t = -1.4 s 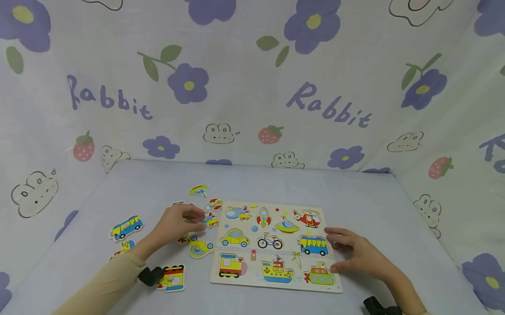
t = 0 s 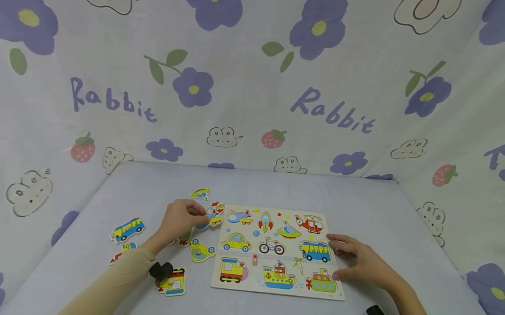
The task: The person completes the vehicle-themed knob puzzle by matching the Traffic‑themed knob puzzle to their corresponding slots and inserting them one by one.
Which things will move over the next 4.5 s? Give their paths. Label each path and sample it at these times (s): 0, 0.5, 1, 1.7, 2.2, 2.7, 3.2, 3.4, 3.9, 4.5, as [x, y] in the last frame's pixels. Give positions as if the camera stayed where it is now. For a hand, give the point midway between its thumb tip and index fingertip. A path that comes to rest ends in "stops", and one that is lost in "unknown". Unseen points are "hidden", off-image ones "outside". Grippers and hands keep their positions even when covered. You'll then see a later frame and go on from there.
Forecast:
blue and yellow airplane puzzle piece: [211, 219] [230, 218] [241, 219] stops
left hand: [216, 211] [233, 209] [245, 212] stops

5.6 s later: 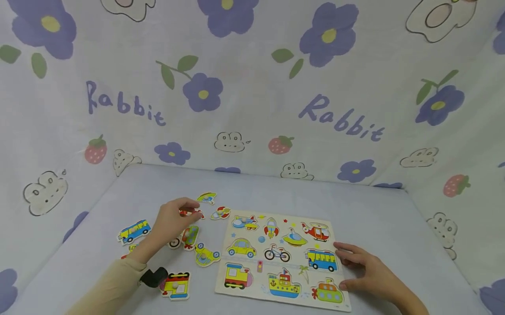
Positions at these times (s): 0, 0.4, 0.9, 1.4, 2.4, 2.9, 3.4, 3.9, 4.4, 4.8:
left hand: [211, 206] [201, 210] [212, 211] [222, 206] [229, 204] [229, 203] [226, 201] [221, 199] [228, 199] [235, 199]

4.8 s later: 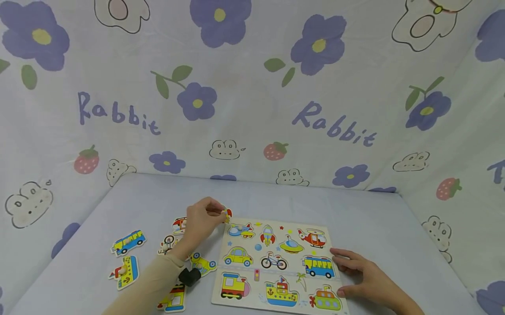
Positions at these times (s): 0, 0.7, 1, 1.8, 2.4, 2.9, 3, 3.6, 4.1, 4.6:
red-finned rocket puzzle piece: [226, 215] [246, 224] [256, 227] [267, 236] stops
left hand: [231, 206] [251, 214] [260, 217] [268, 224] [273, 226] stops

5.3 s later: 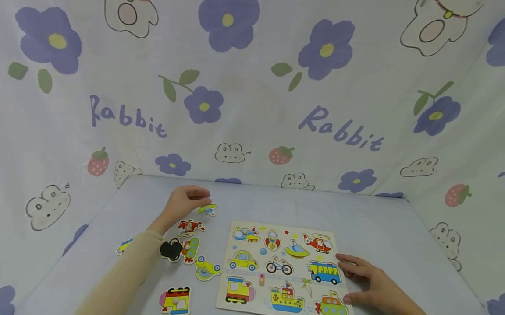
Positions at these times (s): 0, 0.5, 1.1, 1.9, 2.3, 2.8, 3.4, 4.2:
yellow and blue UFO puzzle piece: [208, 210] [208, 210] [209, 210] [209, 212] [209, 208] [224, 207] [249, 216] [292, 245]
left hand: [219, 195] [217, 198] [217, 204] [217, 207] [217, 204] [230, 205] [256, 213] [289, 231]

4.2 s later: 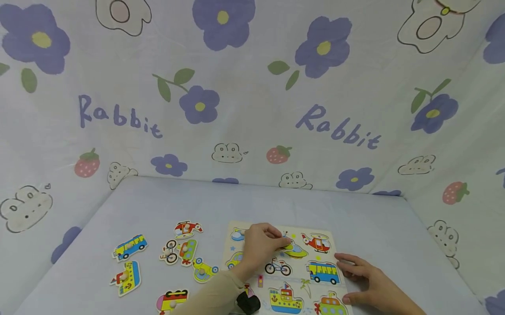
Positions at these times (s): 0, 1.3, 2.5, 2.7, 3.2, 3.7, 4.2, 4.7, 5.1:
yellow and blue UFO puzzle piece: [290, 245] [296, 252] stops
left hand: [287, 231] [296, 238] [298, 239] [298, 238] [298, 238] [298, 238] [293, 225] [212, 211] [198, 214]

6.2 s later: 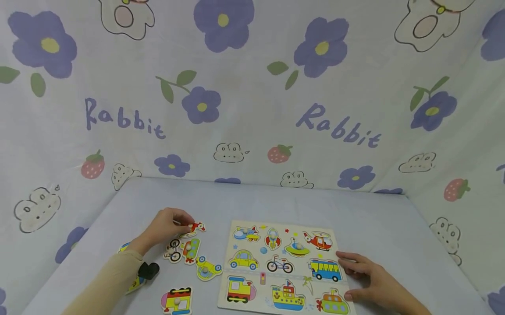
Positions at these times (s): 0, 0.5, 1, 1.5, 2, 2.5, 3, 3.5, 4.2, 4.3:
red helicopter puzzle piece: [192, 228] [191, 228] [192, 228] [186, 217] [187, 215] [187, 218] [188, 218] [201, 220] [245, 226] [253, 227]
left hand: [202, 220] [202, 220] [203, 221] [196, 212] [195, 210] [195, 211] [198, 211] [211, 213] [251, 217] [258, 218]

